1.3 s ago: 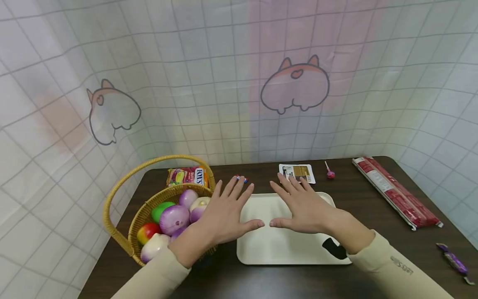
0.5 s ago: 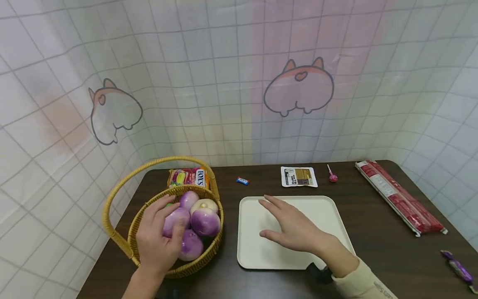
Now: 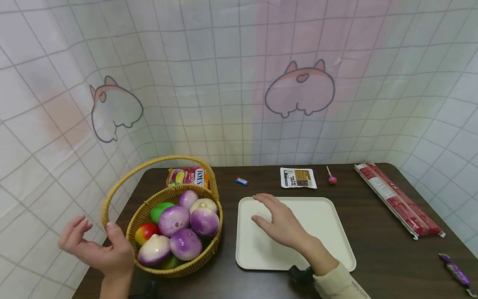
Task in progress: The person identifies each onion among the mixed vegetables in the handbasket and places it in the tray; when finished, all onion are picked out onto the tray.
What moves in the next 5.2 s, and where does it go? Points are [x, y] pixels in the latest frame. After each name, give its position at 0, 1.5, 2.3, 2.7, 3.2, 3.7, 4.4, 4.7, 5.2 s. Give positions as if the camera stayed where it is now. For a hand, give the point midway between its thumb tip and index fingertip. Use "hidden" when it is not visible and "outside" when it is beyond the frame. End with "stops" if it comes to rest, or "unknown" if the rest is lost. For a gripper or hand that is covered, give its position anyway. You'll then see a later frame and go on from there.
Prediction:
purple and white onion: [204, 221] [204, 221] [205, 215] [205, 216] [211, 207] [233, 194] [261, 190] [273, 194] [289, 200]
left hand: [106, 219] [140, 218] stops
right hand: [252, 205] [217, 198] [202, 214] [204, 216] [210, 208] [230, 195] [257, 191] [266, 193] [281, 192]

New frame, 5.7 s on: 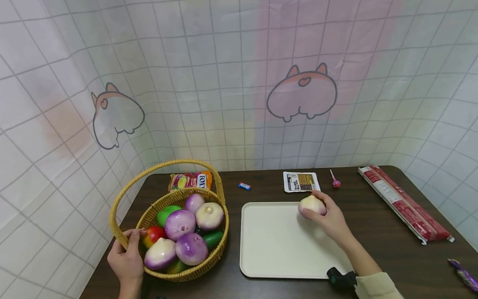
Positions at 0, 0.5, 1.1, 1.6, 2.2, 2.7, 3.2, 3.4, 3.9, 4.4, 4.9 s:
purple and white onion: [312, 207] [324, 209] stops
right hand: [304, 198] [315, 201] [318, 202] [315, 204] [317, 206] [318, 207] [320, 205] [320, 205] [322, 198] [296, 203] [254, 216]

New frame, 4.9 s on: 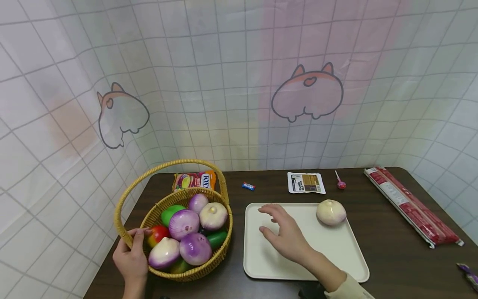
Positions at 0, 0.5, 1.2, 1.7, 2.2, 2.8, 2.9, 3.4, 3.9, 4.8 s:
purple and white onion: [196, 249] [196, 249] [196, 249] [195, 249] [193, 248] [193, 249] [193, 249] [201, 245] [215, 242] [241, 237]
right hand: [258, 216] [233, 225] [204, 240] [192, 242] [188, 243] [188, 246] [188, 245] [196, 241] [212, 240] [238, 235]

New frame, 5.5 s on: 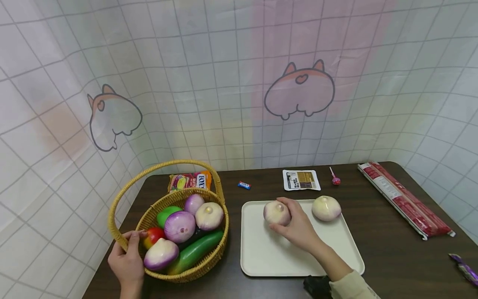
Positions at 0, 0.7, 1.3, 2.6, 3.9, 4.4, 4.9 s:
purple and white onion: [277, 214] [292, 206] [291, 207] [290, 211] stops
right hand: [272, 210] [288, 200] [286, 201] [287, 205] [268, 206] [242, 207] [206, 220]

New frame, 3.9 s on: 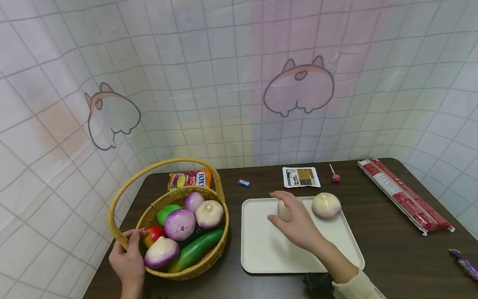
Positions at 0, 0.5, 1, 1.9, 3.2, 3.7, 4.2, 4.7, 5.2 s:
purple and white onion: [162, 252] [162, 252] [162, 252] [162, 252] [160, 255] [164, 258] [171, 260] [190, 248] [214, 228]
right hand: [268, 203] [242, 205] [206, 218] [173, 239] [159, 248] [163, 254] [170, 257] [187, 246] [208, 226]

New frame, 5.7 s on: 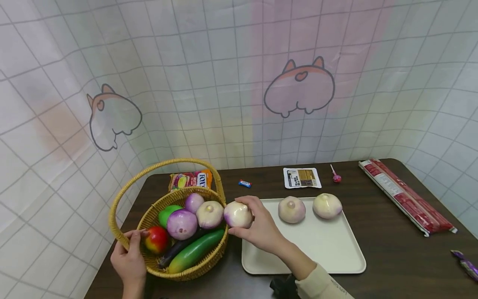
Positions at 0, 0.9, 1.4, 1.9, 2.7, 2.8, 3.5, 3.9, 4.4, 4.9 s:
purple and white onion: [238, 215] [257, 206] [257, 208] [257, 211] [258, 210] stops
right hand: [232, 213] [252, 202] [253, 203] [255, 207] [256, 205] [256, 205] [256, 199] [245, 202] [224, 216] [206, 221]

